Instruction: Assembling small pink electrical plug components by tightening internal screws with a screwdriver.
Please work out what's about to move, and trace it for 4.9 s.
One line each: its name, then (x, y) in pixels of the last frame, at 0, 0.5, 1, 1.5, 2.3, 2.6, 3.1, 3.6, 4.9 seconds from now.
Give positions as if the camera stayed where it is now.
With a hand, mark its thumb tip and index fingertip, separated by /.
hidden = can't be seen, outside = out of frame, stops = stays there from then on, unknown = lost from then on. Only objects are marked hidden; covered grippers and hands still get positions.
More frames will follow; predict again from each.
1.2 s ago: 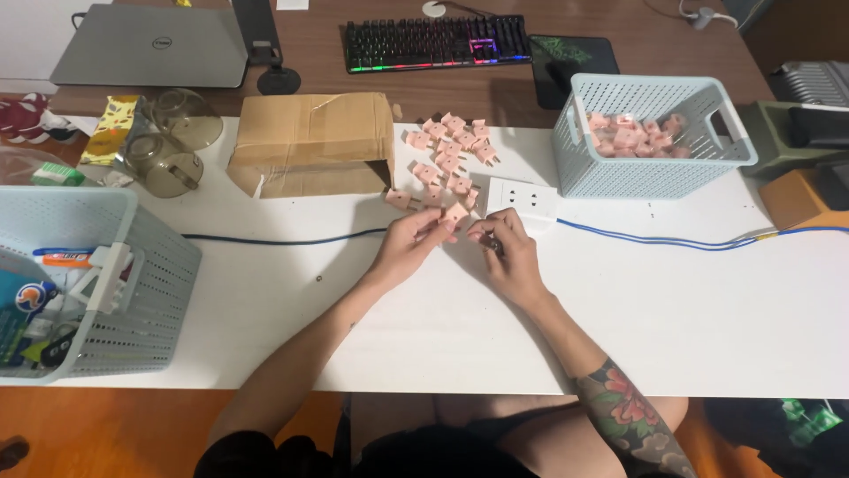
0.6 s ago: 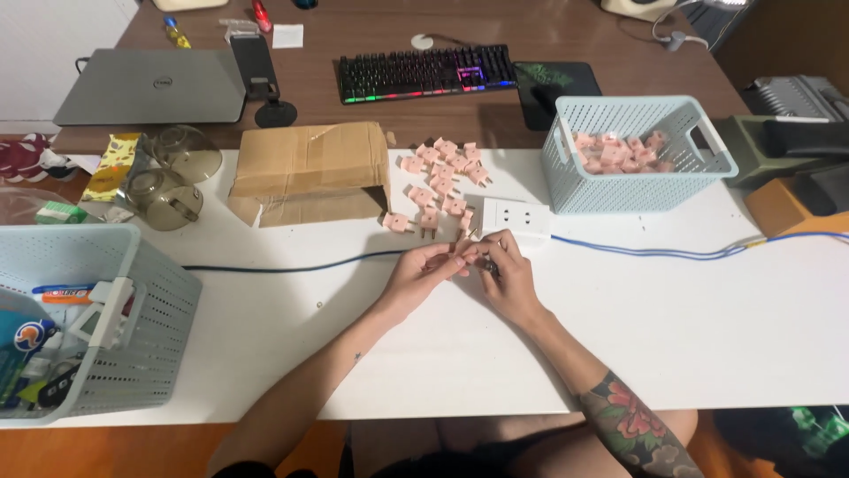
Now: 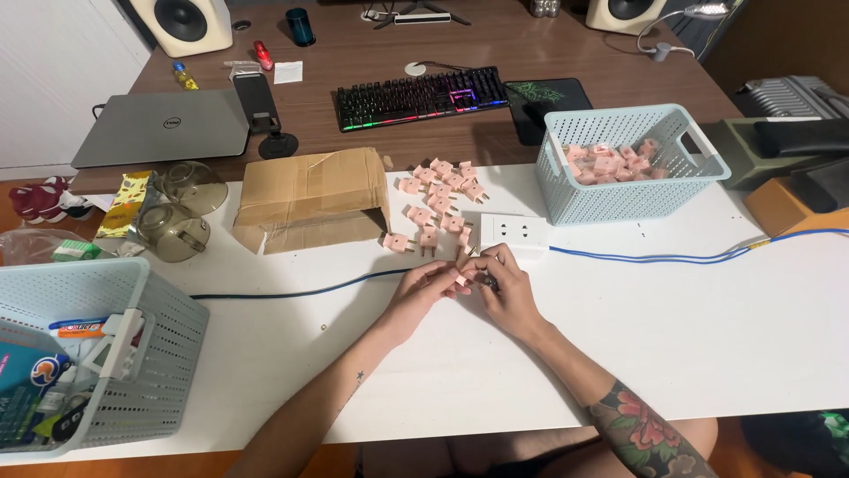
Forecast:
small pink electrical plug: (462, 275) (459, 268) (461, 266) (462, 261) (423, 233) (430, 240) (431, 242) (434, 235) (447, 259)
clear-handled screwdriver: (487, 280) (488, 276) (491, 274) (500, 265) (479, 254) (483, 260) (475, 263) (476, 248) (478, 268)
left hand: (461, 270)/(470, 266) (458, 272)/(466, 265) (458, 273)/(464, 264) (456, 268)/(461, 259) (412, 235)/(417, 231) (419, 239)/(426, 235) (420, 244)/(427, 237) (430, 249)/(428, 241) (439, 272)/(442, 267)
right hand: (472, 274)/(467, 271) (476, 273)/(468, 268) (472, 269)/(468, 264) (472, 262)/(478, 248) (482, 261)/(486, 247) (480, 263)/(480, 251) (481, 268)/(476, 260) (485, 257)/(481, 250) (470, 273)/(467, 264)

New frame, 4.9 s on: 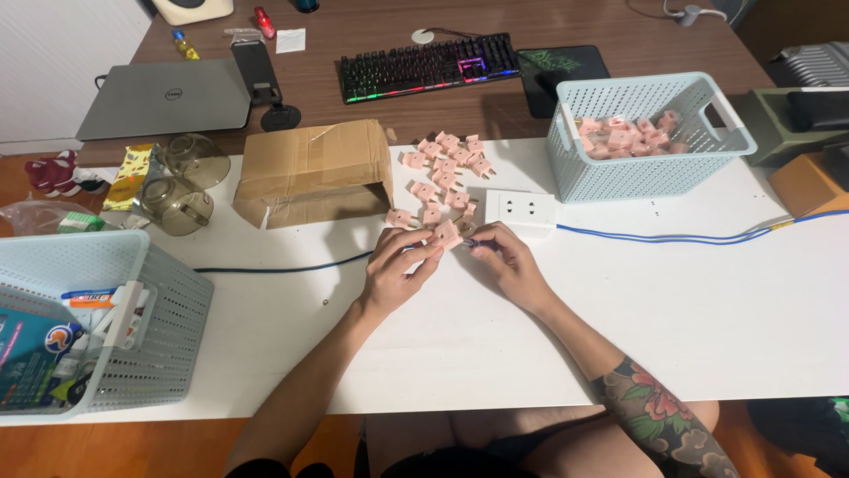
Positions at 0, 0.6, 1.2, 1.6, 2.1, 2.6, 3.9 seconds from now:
small pink electrical plug: (447, 235) (446, 236) (441, 232) (441, 228) (442, 227) (438, 223) (431, 216)
left hand: (439, 248)/(442, 243) (435, 249)/(439, 246) (432, 243)/(433, 242) (432, 240)/(432, 239) (433, 240)/(433, 238) (427, 235)/(428, 230) (419, 222)/(426, 216)
right hand: (472, 249)/(469, 240) (468, 254)/(457, 245) (466, 257)/(466, 244) (464, 259)/(469, 243) (465, 257)/(469, 245) (471, 250)/(463, 262) (475, 249)/(474, 241)

